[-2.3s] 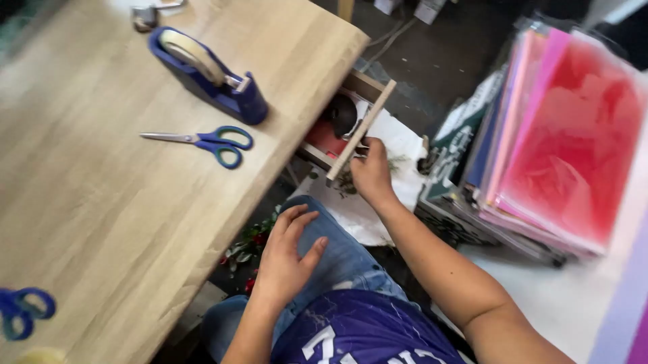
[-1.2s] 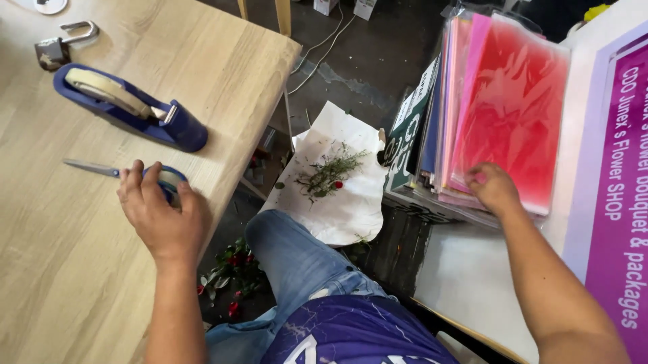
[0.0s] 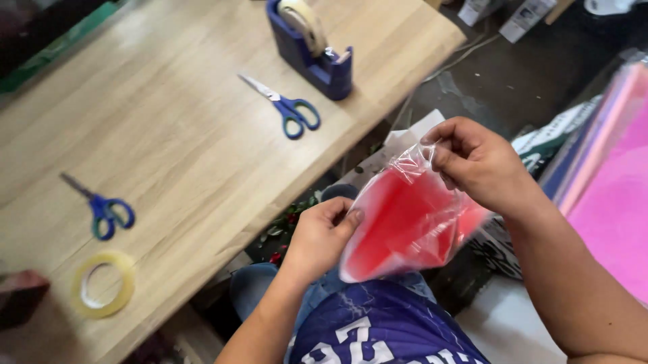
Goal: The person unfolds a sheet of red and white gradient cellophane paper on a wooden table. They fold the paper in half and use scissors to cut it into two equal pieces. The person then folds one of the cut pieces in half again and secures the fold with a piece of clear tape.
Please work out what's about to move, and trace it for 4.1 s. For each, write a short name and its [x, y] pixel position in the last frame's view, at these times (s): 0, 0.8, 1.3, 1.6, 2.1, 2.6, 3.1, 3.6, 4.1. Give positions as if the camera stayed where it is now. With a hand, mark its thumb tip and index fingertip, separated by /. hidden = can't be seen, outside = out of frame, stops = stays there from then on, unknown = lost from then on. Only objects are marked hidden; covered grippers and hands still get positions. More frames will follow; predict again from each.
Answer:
clear plastic pack of red cellophane sheets: [410, 222] [385, 213] [383, 217] [379, 224] [371, 231] [388, 257] [417, 246] [398, 192] [379, 193]
left hand: [357, 213]/[363, 220] [390, 189]/[375, 200] [385, 192]/[371, 203] [380, 193]/[366, 206] [380, 200]/[367, 210] [369, 188]/[379, 174] [373, 178]/[385, 168] [362, 167]/[369, 159] [362, 165]/[366, 159]
right hand: [436, 152]/[427, 143] [386, 228]/[394, 210] [401, 212]/[404, 208] [399, 197]/[400, 204] [401, 187]/[410, 181] [419, 184]/[411, 172] [448, 149]/[445, 144] [431, 153]/[441, 131] [403, 148]/[413, 137]

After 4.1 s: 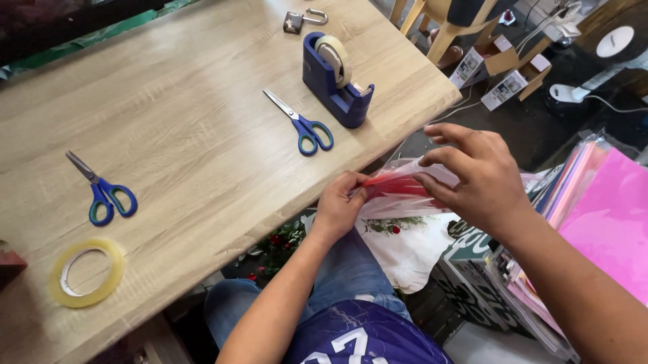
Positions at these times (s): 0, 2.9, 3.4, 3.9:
red and white gradient cellophane sheet: [395, 186] [196, 160] [186, 169] [195, 182]
clear plastic pack of red cellophane sheets: [425, 190] hidden hidden [527, 255]
left hand: [368, 189]/[373, 183] [298, 179]/[281, 149] [296, 209]/[275, 166] [243, 249]/[221, 212]

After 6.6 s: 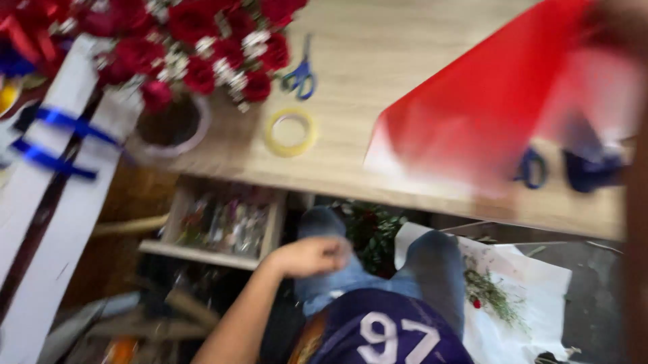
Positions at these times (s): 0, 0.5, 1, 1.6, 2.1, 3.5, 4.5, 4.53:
red and white gradient cellophane sheet: [496, 106] [507, 135] [519, 171] [465, 177] [433, 171] [418, 168] [435, 176] [439, 175]
wooden drawer with small craft supplies: [220, 222] [227, 214] [240, 189] [280, 193] hidden hidden hidden hidden
left hand: [341, 263]/[340, 257] [289, 272]/[273, 271] [295, 210]/[289, 209] [379, 195]/[391, 217] [412, 123]/[418, 101] [389, 108]/[358, 76] [378, 153]/[385, 129] [381, 160]/[388, 135]

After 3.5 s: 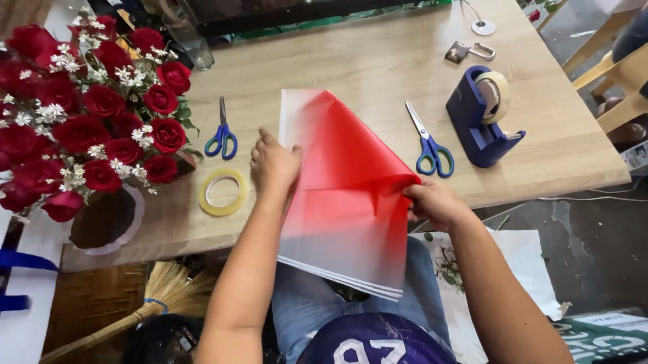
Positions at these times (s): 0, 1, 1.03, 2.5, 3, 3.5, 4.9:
red and white gradient cellophane sheet: [344, 192] [359, 194] [362, 192] [332, 145] [337, 158] [336, 153] [330, 130]
left hand: [300, 149]/[265, 130] [301, 191]/[302, 168] [306, 196]/[306, 172] [301, 190]/[299, 159] [293, 277]/[303, 215] [286, 226]/[295, 214] [287, 193]/[285, 181]
right hand: [403, 194]/[397, 188] [389, 122]/[398, 114] [388, 119]/[399, 109] [392, 200]/[381, 181] [427, 211]/[397, 198] [412, 209]/[397, 200] [395, 168]/[403, 171]

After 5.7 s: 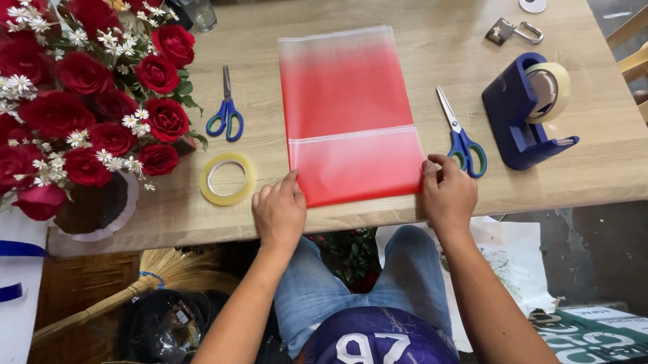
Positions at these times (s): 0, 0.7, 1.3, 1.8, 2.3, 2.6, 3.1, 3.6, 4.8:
red and white gradient cellophane sheet: [349, 118] [350, 119] [350, 120] [349, 120] [347, 120] [338, 115] [337, 117] [337, 114] [349, 109]
left hand: [295, 188]/[295, 173] [296, 192]/[296, 175] [297, 196]/[294, 176] [299, 196]/[301, 171] [305, 192]/[318, 170] [311, 192]/[319, 168] [344, 177]/[351, 161] [360, 198]/[355, 166] [357, 187]/[357, 158]
right hand: [429, 162]/[430, 159] [428, 174]/[429, 162] [430, 174]/[429, 163] [429, 175]/[428, 164] [424, 169]/[428, 151] [352, 195]/[352, 174] [358, 205]/[358, 180] [365, 215]/[364, 191] [369, 201]/[368, 179]

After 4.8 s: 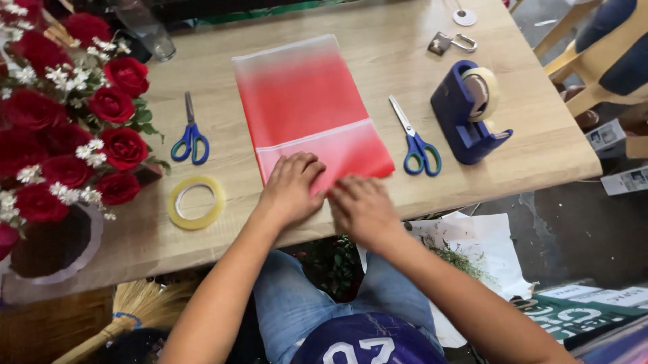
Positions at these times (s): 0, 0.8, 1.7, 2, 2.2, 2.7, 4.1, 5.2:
red and white gradient cellophane sheet: [309, 121] [309, 125] [308, 125] [310, 126] [308, 127] [307, 126] [291, 135] [300, 151]
left hand: [325, 194]/[323, 166] [268, 218]/[274, 185] [324, 228]/[310, 202] [324, 228]/[310, 202] [322, 228]/[310, 202] [298, 236]/[291, 210] [322, 234]/[309, 207] [277, 252]/[288, 232]
right hand: [337, 206]/[334, 186] [336, 208]/[332, 195] [370, 195]/[365, 187] [390, 183]/[390, 174] [336, 221]/[329, 195] [319, 219]/[312, 203] [357, 203]/[353, 195] [370, 232]/[369, 231]

